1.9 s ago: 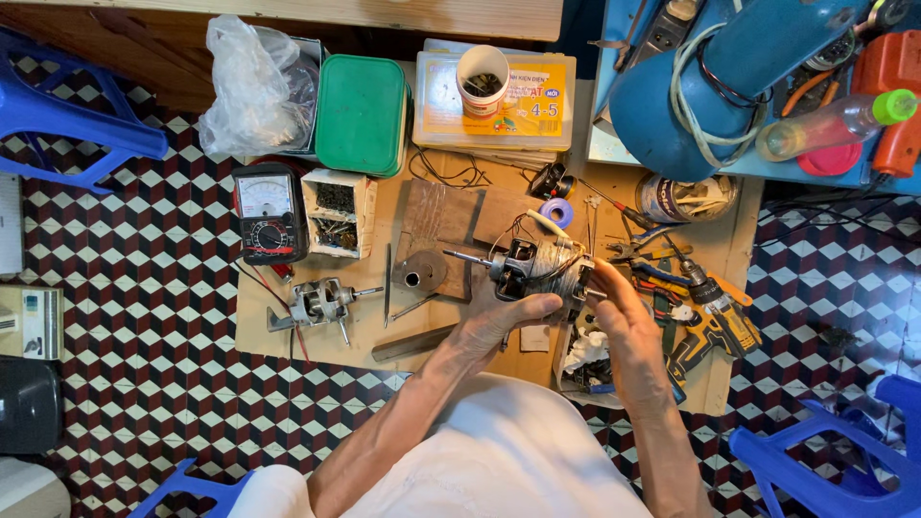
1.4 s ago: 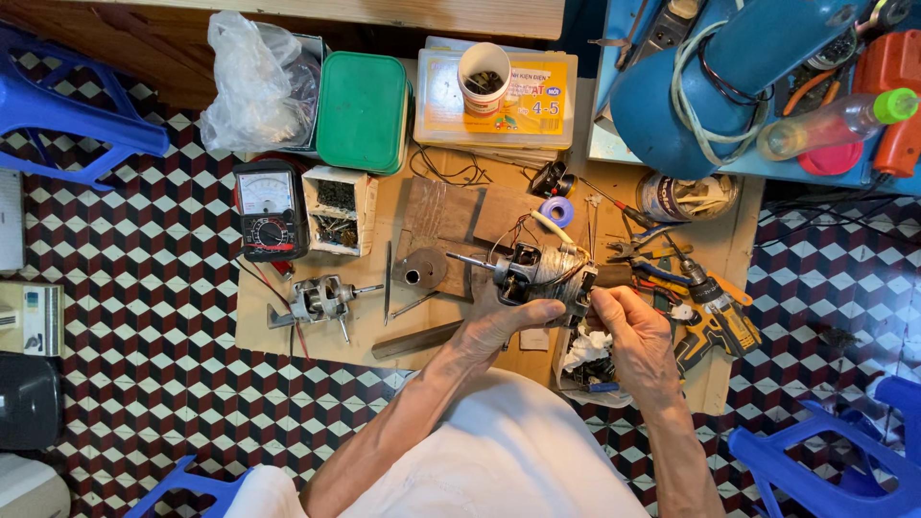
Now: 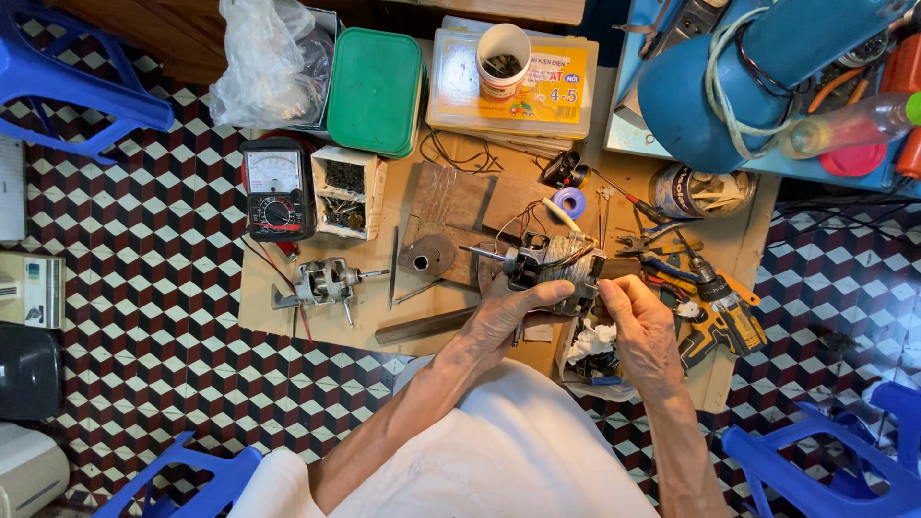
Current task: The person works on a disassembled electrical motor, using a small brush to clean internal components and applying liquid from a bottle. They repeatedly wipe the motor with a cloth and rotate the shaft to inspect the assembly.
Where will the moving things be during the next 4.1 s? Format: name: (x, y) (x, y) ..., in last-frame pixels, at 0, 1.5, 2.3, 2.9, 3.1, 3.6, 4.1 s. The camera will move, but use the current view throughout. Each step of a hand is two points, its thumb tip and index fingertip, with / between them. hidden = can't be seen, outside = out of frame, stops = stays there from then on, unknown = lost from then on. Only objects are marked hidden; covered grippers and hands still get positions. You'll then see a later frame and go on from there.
electric fan motor: (553, 265) (552, 274) (524, 275) (481, 242) (509, 242) (546, 244) (553, 233)
metal motor end cap: (589, 276) (586, 279) (623, 303) (549, 295) stops
left hand: (563, 290)/(567, 270) (527, 259)/(548, 257) (499, 253)/(537, 262) (432, 219)/(506, 229) (471, 217)/(525, 230) (527, 221)/(558, 237) (510, 203)/(559, 232)
right hand: (609, 286)/(598, 303) (565, 305)/(593, 251) (602, 325)/(643, 274) (534, 316)/(567, 273) (559, 299)/(585, 269) (568, 265)/(583, 242) (581, 255)/(590, 239)

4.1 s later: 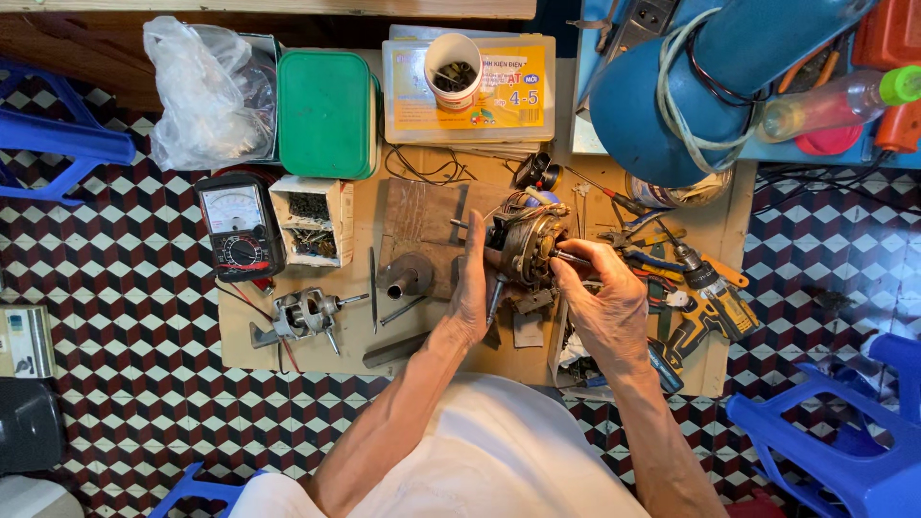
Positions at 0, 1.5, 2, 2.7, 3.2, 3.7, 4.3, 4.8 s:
electric fan motor: (527, 243) (484, 238) (474, 272) (486, 267) (487, 264) (487, 266) (489, 276) (502, 278)
left hand: (479, 217)/(533, 238) (433, 229)/(477, 245) (422, 258)/(463, 263) (432, 253)/(474, 260) (434, 254)/(471, 254) (434, 255)/(477, 263) (439, 257)/(478, 247) (452, 259)/(489, 246)
right hand: (556, 265)/(564, 247) (638, 184)/(641, 173) (623, 129)/(624, 135) (623, 130)/(621, 137) (640, 148)/(641, 138) (641, 148)/(643, 141) (641, 132)/(640, 131) (652, 143)/(659, 135)

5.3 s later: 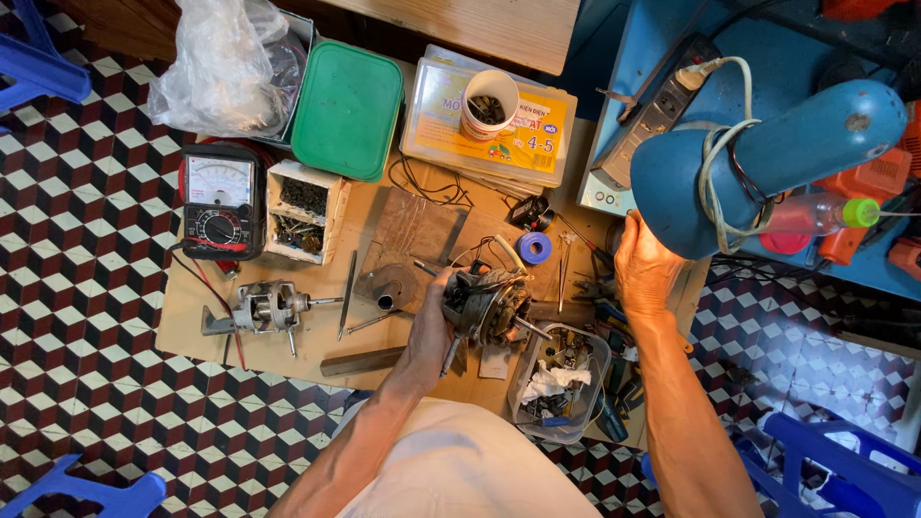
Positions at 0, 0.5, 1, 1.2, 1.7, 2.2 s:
right hand: (632, 216)/(634, 214) (637, 236)/(635, 231) (624, 230)/(621, 232) (630, 212)/(631, 210) (612, 221)/(618, 205) (618, 216)/(620, 213)

